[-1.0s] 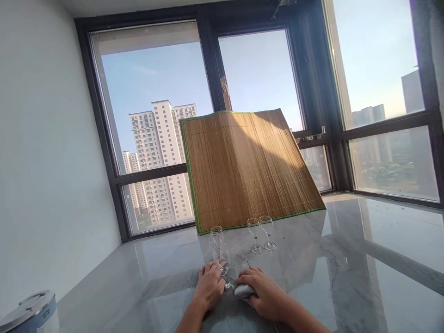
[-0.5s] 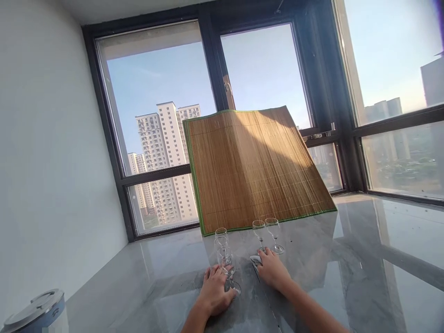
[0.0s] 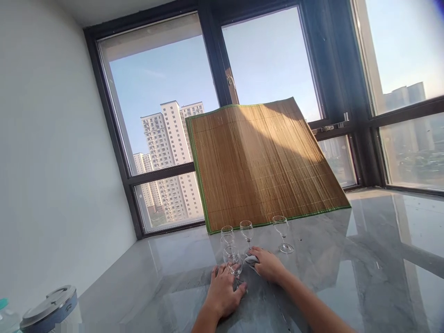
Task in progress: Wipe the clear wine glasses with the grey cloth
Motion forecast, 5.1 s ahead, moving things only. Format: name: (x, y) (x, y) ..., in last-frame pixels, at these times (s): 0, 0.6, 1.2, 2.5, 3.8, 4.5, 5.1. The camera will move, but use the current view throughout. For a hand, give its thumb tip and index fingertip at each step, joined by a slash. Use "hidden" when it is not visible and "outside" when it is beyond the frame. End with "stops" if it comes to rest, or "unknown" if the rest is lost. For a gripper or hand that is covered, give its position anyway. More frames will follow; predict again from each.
grey cloth: (251, 261) (281, 256) (271, 272) (266, 278) (266, 273) (266, 263) (261, 261)
clear wine glass: (235, 267) (235, 267) (235, 267) (235, 267) (234, 270) (250, 263) (247, 268)
clear wine glass: (282, 234) (282, 233) (260, 245) (247, 253) stops
left hand: (246, 286)/(241, 266) (243, 282)/(242, 266) (244, 282)/(242, 266) (244, 281)/(242, 267) (237, 273)/(236, 273) (251, 271)/(246, 261) (244, 281)/(246, 269)
right hand: (260, 266)/(248, 253) (288, 260)/(282, 251) (278, 275)/(259, 263) (268, 277)/(258, 276) (274, 287)/(257, 256) (269, 268)/(266, 246) (271, 267)/(262, 254)

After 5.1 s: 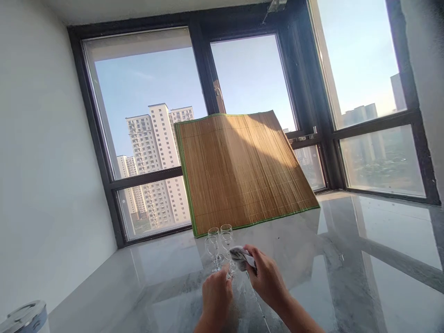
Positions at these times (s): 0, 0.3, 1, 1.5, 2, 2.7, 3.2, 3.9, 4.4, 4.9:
grey cloth: (241, 258) (249, 272) (244, 266) (243, 272) (262, 254) (270, 243) (255, 240) (249, 256) (250, 260) (253, 255)
clear wine glass: (230, 265) (238, 276) (237, 268) (236, 263) (256, 250) (258, 238) (257, 233) stops
right hand: (250, 263)/(243, 251) (258, 274)/(243, 248) (241, 271)/(242, 249) (234, 286)/(231, 262) (260, 257)/(263, 241) (269, 244)/(280, 232) (253, 245)/(257, 226) (250, 259)/(245, 251) (253, 267)/(251, 256) (261, 263)/(248, 244)

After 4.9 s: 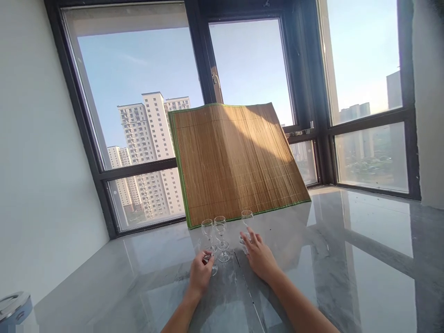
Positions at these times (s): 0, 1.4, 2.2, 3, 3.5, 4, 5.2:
grey cloth: (246, 246) (234, 255) (243, 241) (248, 244) (233, 257) (236, 255) (266, 239)
clear wine glass: (208, 253) (211, 251) (224, 251) (224, 252) (226, 255) (228, 247) (260, 236)
left hand: (215, 255)/(214, 257) (214, 257)/(216, 256) (215, 259)/(220, 257) (224, 258)/(225, 257) (221, 255)/(226, 250) (227, 257)/(232, 252) (232, 277)/(229, 256)
right hand: (252, 254)/(241, 236) (239, 264)/(236, 233) (244, 248)/(242, 227) (245, 241)/(243, 226) (227, 263)/(230, 240) (227, 262)/(231, 244) (265, 242)/(268, 231)

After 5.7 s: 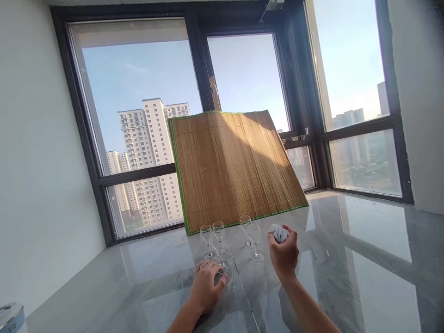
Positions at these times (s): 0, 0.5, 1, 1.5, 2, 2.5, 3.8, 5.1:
grey cloth: (279, 234) (232, 267) (233, 260) (227, 268) (230, 264) (232, 260) (272, 256) (211, 277)
clear wine glass: (219, 250) (219, 253) (218, 256) (217, 260) (222, 262) (220, 255) (261, 256) (263, 255)
clear wine glass: (207, 241) (207, 241) (207, 241) (207, 241) (207, 241) (207, 241) (207, 241) (200, 255)
right hand: (271, 232)/(283, 225) (234, 274)/(236, 242) (235, 269)/(234, 233) (234, 281)/(220, 246) unknown

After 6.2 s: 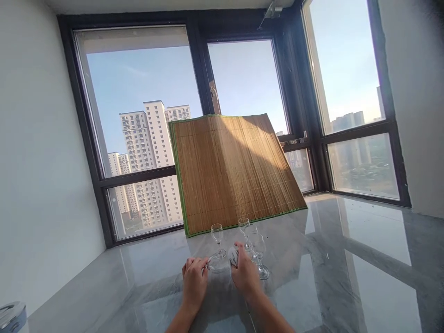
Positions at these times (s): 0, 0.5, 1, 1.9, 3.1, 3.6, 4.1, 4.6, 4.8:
grey cloth: (234, 256) (223, 262) (231, 259) (230, 263) hidden (202, 283) (199, 294) (207, 284) (217, 268)
clear wine glass: (214, 265) (215, 258) (224, 252) (232, 244) (233, 237) stops
clear wine glass: (218, 240) (218, 240) (218, 240) (218, 240) hidden (195, 254) (185, 254) (194, 255) (201, 257)
left hand: (205, 267)/(210, 259) (219, 268)/(219, 258) unknown
right hand: (238, 266)/(233, 245) (221, 273)/(222, 252) (230, 266)/(232, 250) (235, 270)/(230, 253) unknown

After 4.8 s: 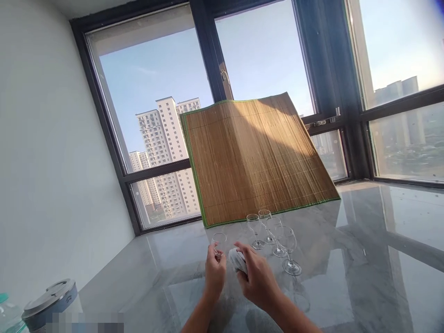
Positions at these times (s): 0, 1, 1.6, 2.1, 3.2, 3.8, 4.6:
grey cloth: (238, 261) (250, 246) (240, 260) (241, 262) (246, 255) (255, 253) (240, 270)
clear wine glass: (220, 248) (235, 253) (230, 259) (234, 254) (240, 251) (251, 244) (249, 243)
left hand: (222, 252)/(219, 243) (231, 260)/(232, 246) (234, 257)/(230, 244) (233, 254)/(241, 242) (234, 252)/(234, 242) (236, 253)/(237, 246) (216, 244)/(221, 244)
right hand: (243, 274)/(231, 247) (255, 254)/(248, 238) (246, 270)/(238, 248) (241, 267)/(240, 247) (250, 261)/(249, 243) (258, 248)/(260, 237) (245, 272)/(240, 260)

